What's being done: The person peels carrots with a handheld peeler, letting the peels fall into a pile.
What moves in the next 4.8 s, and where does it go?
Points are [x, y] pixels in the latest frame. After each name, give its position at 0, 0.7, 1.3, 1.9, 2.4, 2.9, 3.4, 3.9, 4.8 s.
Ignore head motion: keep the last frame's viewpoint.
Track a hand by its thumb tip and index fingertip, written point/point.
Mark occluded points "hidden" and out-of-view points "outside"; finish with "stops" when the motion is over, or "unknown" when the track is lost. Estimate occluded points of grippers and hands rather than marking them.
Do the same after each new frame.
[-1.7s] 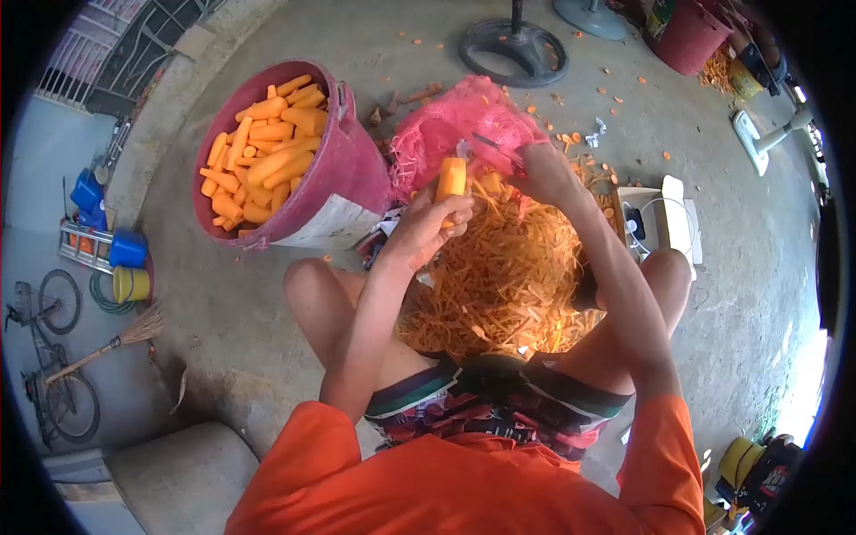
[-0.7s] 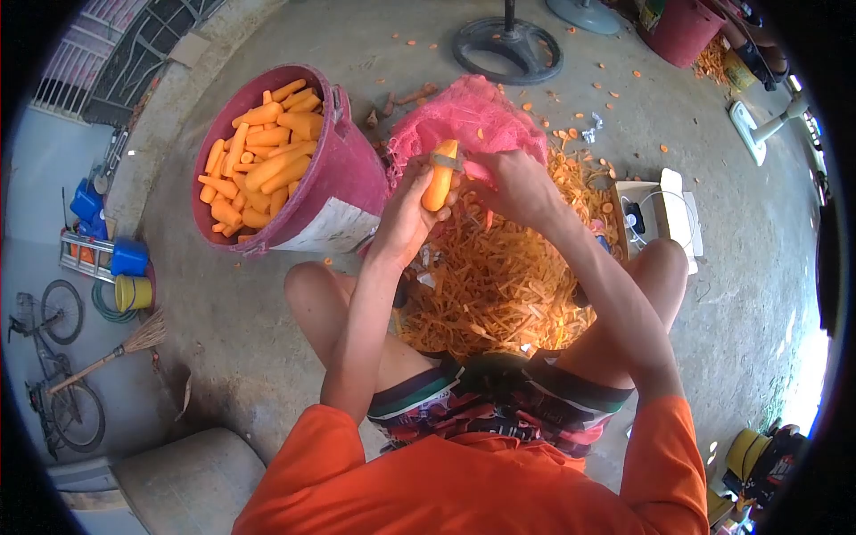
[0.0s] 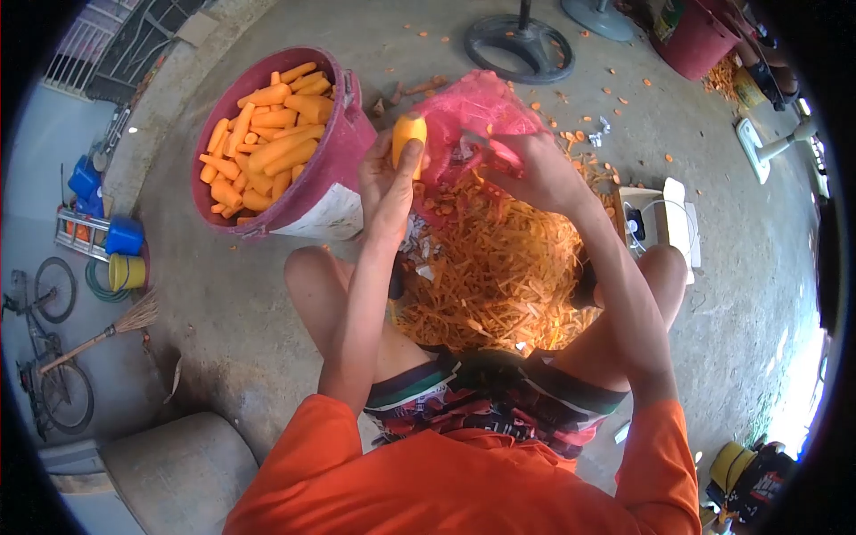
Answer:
slender peeled carrot: [408, 144] [438, 178] hidden hidden hidden hidden hidden hidden hidden
stubby carrot with a narrow neck: hidden hidden hidden hidden hidden hidden [486, 199] [471, 135] [476, 152]
knife with a pink handle: [495, 147] [520, 150] [579, 120] [610, 115] [607, 133] [606, 131] [553, 152] [494, 161] [498, 154]
red-orange vegetable peeler: [496, 185] [516, 183] [584, 167] [609, 138] [602, 154] [610, 160] [574, 197] [504, 201] [517, 200]
pink mesh sack: [471, 123] [471, 123] [471, 123] [493, 126] [486, 124] stops
left hand: [408, 138]/[412, 122] [457, 193]/[447, 164] [462, 158]/[470, 159] [534, 201]/[532, 192] [472, 127]/[470, 110] [458, 129]/[458, 125] [478, 198]/[482, 191] [474, 162]/[459, 131] [473, 174]/[461, 141]
right hand: [489, 173]/[492, 152] [511, 167]/[521, 162] [582, 148]/[583, 130] [607, 133]/[611, 113] [602, 152]/[601, 126] [612, 150]/[612, 126] [567, 175]/[565, 152] [505, 177]/[507, 163] [514, 166]/[509, 156]

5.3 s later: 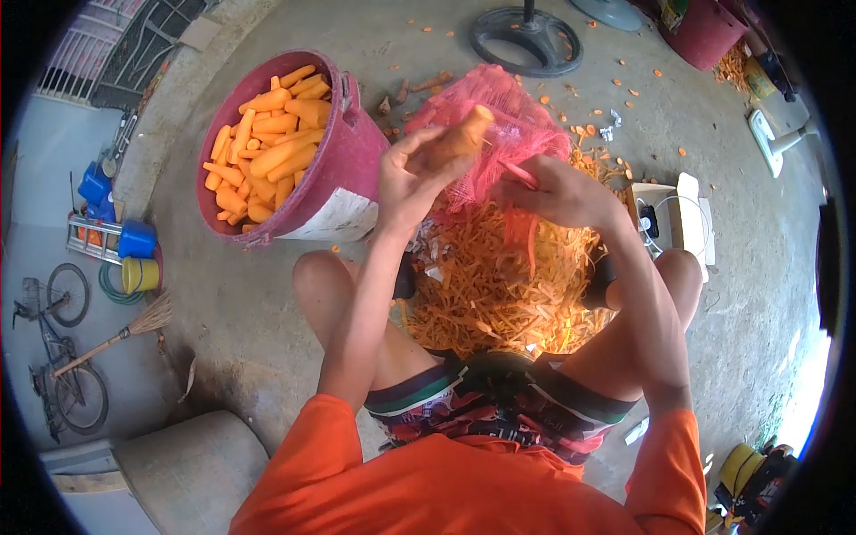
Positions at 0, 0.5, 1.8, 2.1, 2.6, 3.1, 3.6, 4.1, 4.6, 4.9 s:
stubby carrot with a narrow neck: [459, 139] [459, 154] [447, 145] [449, 148] [449, 153] [447, 150] [443, 155] [439, 154] [435, 179] [445, 187]
knife with a pink handle: [508, 167] [509, 159] [489, 155] [489, 151] [490, 163] [483, 154] [485, 165] [480, 156] [523, 125] [545, 123]
red-orange vegetable peeler: [520, 230] [517, 243] [502, 204] [506, 217] [499, 238] [502, 211] [491, 237] [498, 208] [530, 172] [501, 157]
left hand: [467, 165]/[453, 131] [453, 176]/[450, 137] [429, 150]/[441, 129] [433, 154]/[444, 132] [434, 161]/[440, 135] [454, 172]/[444, 136] [451, 178]/[440, 139] [457, 157]/[445, 145] [445, 165]/[446, 161] [431, 154]/[456, 153]
right hand: [498, 193]/[512, 198] [488, 198]/[489, 210] [496, 173]/[497, 160] [494, 179]/[507, 178] [478, 199]/[486, 208] [493, 167]/[504, 166] [468, 205]/[472, 213] [488, 172]/[493, 162] [518, 139]/[530, 137] [482, 158]/[489, 142]

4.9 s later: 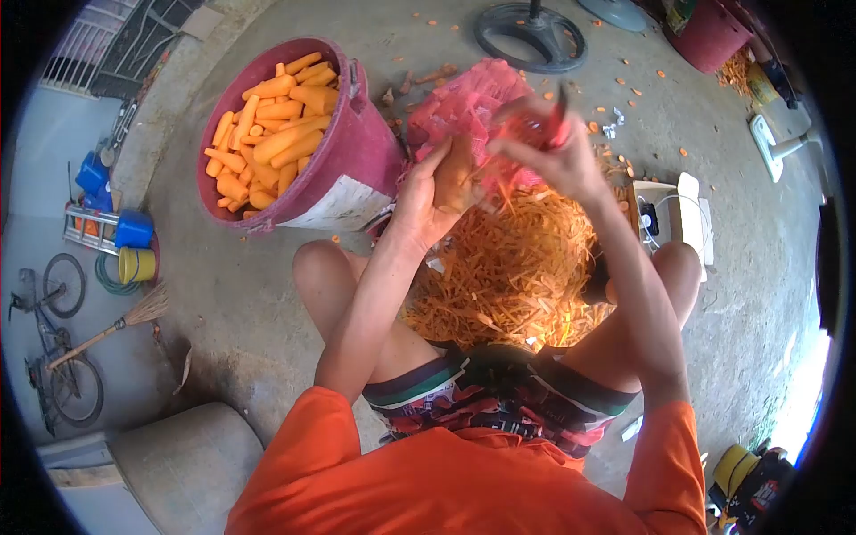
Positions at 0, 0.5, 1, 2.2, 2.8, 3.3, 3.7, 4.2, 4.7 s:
stubby carrot with a narrow neck: [455, 174] [470, 190] [464, 185] [455, 182] [459, 188] [464, 187] [454, 197] [459, 193] [462, 194]
knife with a pink handle: [559, 114] [541, 145] [549, 120] [528, 154] [523, 181] [575, 98] [529, 166] [553, 132] [574, 93]
red-orange vegetable peeler: [515, 144] [494, 161] [507, 132] [487, 169] [472, 185] [529, 116] [471, 191] [511, 147] [534, 110]
left hand: [442, 141]/[466, 141] [460, 148]/[480, 146] [452, 148]/[472, 146] [444, 146]/[466, 146] [445, 145]/[465, 141] [452, 150]/[472, 147] [448, 149]/[470, 150] [453, 150]/[475, 153] [457, 156]/[478, 155]
right hand: [496, 145]/[503, 129] [494, 144]/[502, 128] [494, 129]/[495, 119] [482, 152]/[477, 133] [481, 151]/[486, 137] [496, 128]/[501, 109] [484, 141]/[487, 132] [495, 136]/[493, 129] [500, 123]/[504, 117]

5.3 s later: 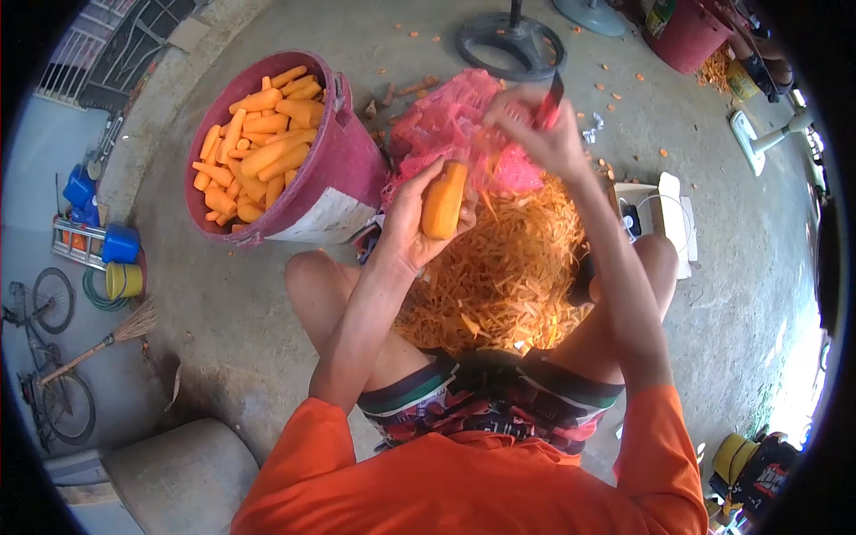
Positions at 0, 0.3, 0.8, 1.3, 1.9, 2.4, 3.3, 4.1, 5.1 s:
stubby carrot with a narrow neck: [444, 201] [444, 200] [456, 193] [446, 153] [413, 164] [256, 212] stops
knife with a pink handle: [551, 103] [550, 109] [538, 115] [480, 143] [492, 156] [564, 116] [595, 130] [568, 146] [512, 142]
red-orange vegetable peeler: [510, 126] [508, 132] [519, 125] [490, 194] [485, 186] [550, 162] [590, 160] [580, 190] [532, 194]
pink mesh sack: [460, 131] [460, 131] [460, 131] [460, 131] [460, 131] [460, 131] [468, 130] [461, 144] [491, 120]
left hand: [435, 159]/[457, 162] [439, 165]/[458, 164] [431, 156]/[453, 161] [428, 146]/[443, 132] [419, 176]/[404, 145] [366, 153]/[397, 149] [423, 142]/[414, 137] [422, 217]/[407, 201] [481, 131]/[479, 107]
right hand: [479, 134]/[484, 123] [476, 146]/[480, 132] [500, 130]/[507, 122] [477, 171]/[483, 152] [481, 169]/[497, 167] [546, 138]/[561, 137] [590, 142]/[597, 136] [574, 164]/[575, 145] [523, 162]/[527, 146]

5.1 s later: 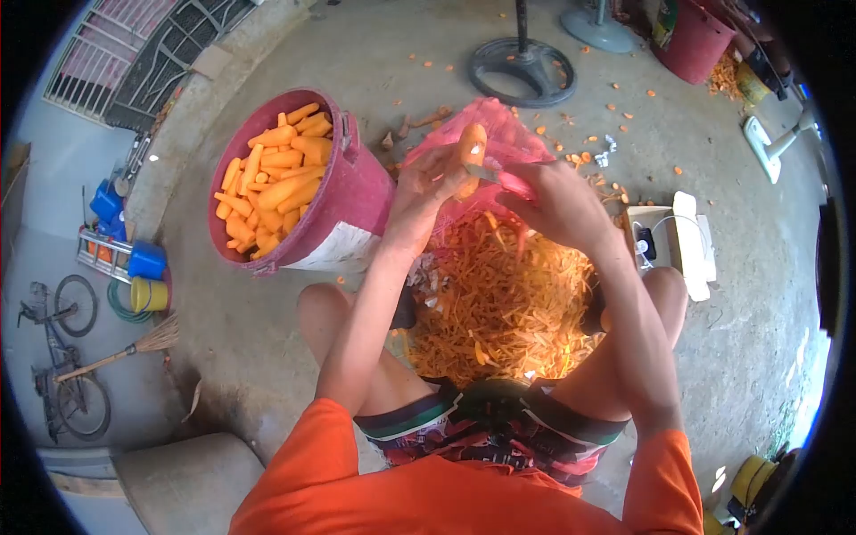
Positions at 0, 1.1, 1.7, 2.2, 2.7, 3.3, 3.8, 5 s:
thick tapered carrot: [469, 160] [450, 174] [459, 163] [446, 161] [455, 161] [459, 197] [485, 209] [485, 196]
knife with a pink handle: [499, 178] [523, 148] [488, 175] [503, 174] [505, 160] [537, 160] [594, 136] [595, 145]
red-orange vegetable peeler: [520, 229] [533, 198] [490, 227] [515, 219] [508, 209] [542, 205] [539, 157] [531, 166]
left hand: [464, 170]/[467, 145] [443, 179]/[446, 163] [456, 178]/[447, 149] [449, 177]/[433, 143] [464, 206]/[445, 131] [451, 241]/[446, 155] [487, 258]/[483, 167] [496, 245]/[482, 164]
right hand: [510, 198]/[515, 180] [527, 160]/[541, 161] [486, 192]/[490, 185] [512, 181]/[523, 180] [504, 180]/[511, 176] [529, 175]/[536, 174] [523, 144]/[527, 135] [519, 145]/[524, 137]

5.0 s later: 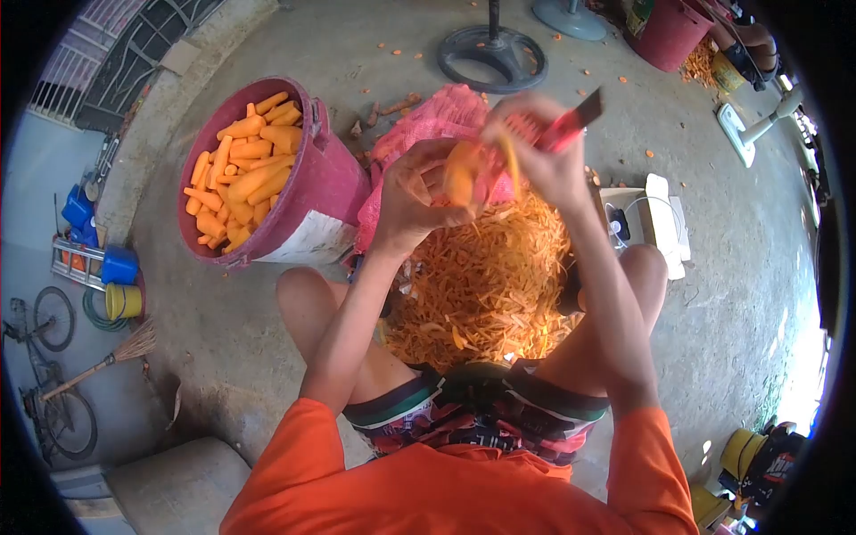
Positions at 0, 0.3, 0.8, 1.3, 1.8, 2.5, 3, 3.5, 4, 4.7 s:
thick tapered carrot: [461, 174] [451, 178] [448, 182] [453, 186] [448, 165] [442, 173] [442, 173] [433, 168] [427, 161] [433, 164]
knife with a pink handle: [571, 122] [560, 129] [559, 122] [559, 112] [567, 116] [555, 115] [562, 115] [571, 113] [583, 80] [583, 79]
red-orange vegetable peeler: [507, 143] [493, 150] [491, 145] [494, 142] [484, 161] [469, 163] [470, 167] [474, 147] [506, 107] [503, 106]
left hand: [474, 222]/[456, 142] [465, 220]/[446, 138] [457, 231]/[448, 149] [459, 231]/[448, 148] [440, 207]/[438, 129] [444, 215]/[429, 139] [437, 222]/[429, 139] [396, 196]/[438, 133] [390, 192]/[429, 128] [410, 197]/[432, 129]
right hand: [495, 123]/[499, 115] [493, 118]/[497, 111] [485, 120]/[491, 114] [482, 123]/[491, 116] [477, 134]/[488, 125] [477, 114]/[485, 105] [472, 118]/[484, 110] [485, 100]/[494, 91] [495, 81]/[500, 77] [482, 94]/[492, 81]

